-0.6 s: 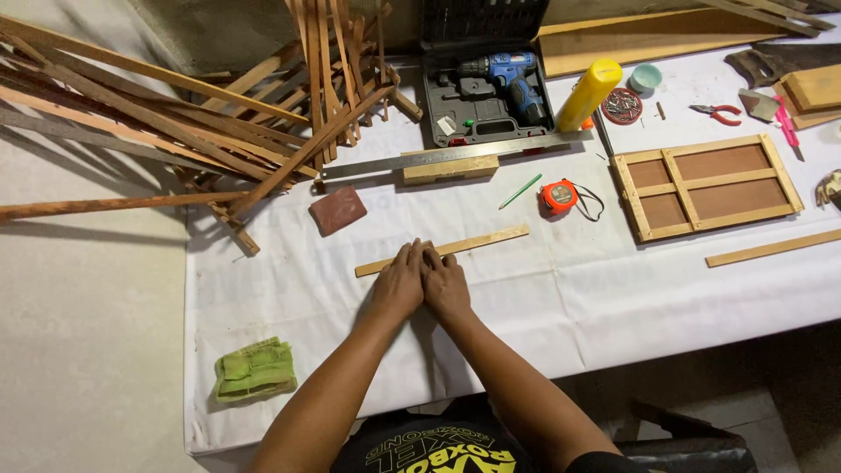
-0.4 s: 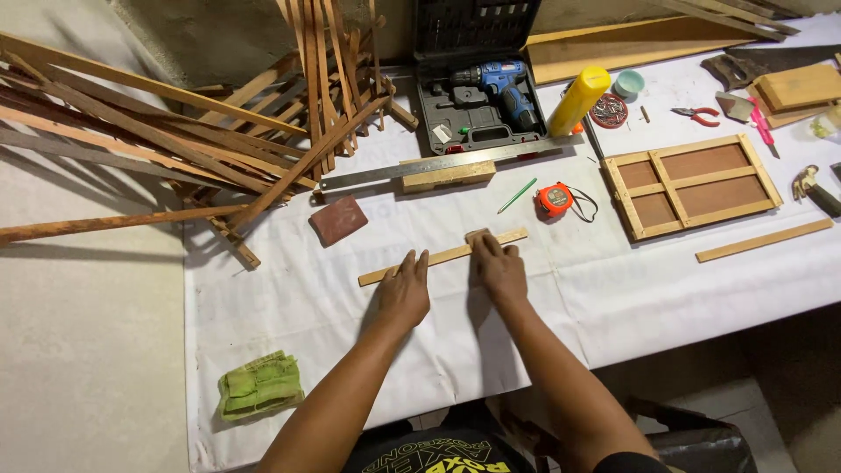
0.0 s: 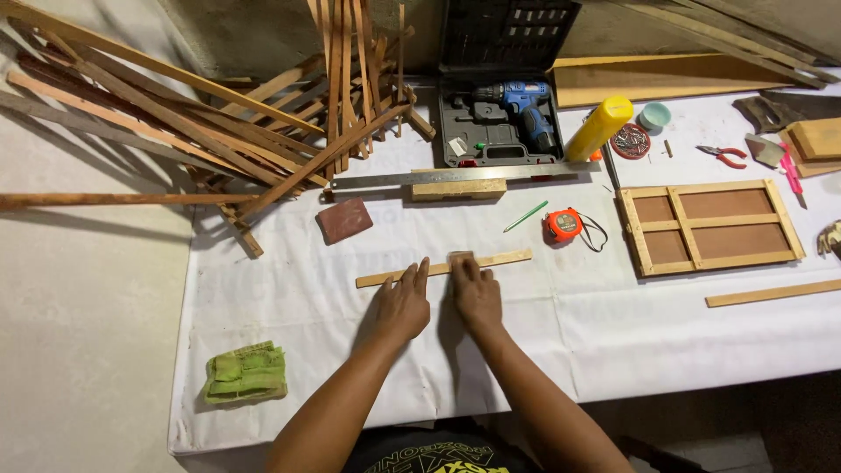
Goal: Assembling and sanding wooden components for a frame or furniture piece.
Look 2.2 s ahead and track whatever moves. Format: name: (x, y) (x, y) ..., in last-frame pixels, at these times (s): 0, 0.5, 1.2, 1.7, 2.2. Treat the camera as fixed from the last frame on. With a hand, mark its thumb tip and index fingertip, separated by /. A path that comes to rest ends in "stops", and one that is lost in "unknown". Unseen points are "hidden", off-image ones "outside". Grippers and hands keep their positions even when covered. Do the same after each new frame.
small brown sandpaper piece: (461, 260) (425, 264) (379, 268) (429, 255) (391, 270)
left hand: (417, 297)/(422, 258) (459, 292)/(439, 262) (441, 306)/(396, 264) (469, 293)/(444, 254) (440, 308)/(409, 267)
right hand: (459, 281)/(459, 256) (469, 270)/(462, 256) (474, 272)/(463, 255) stops

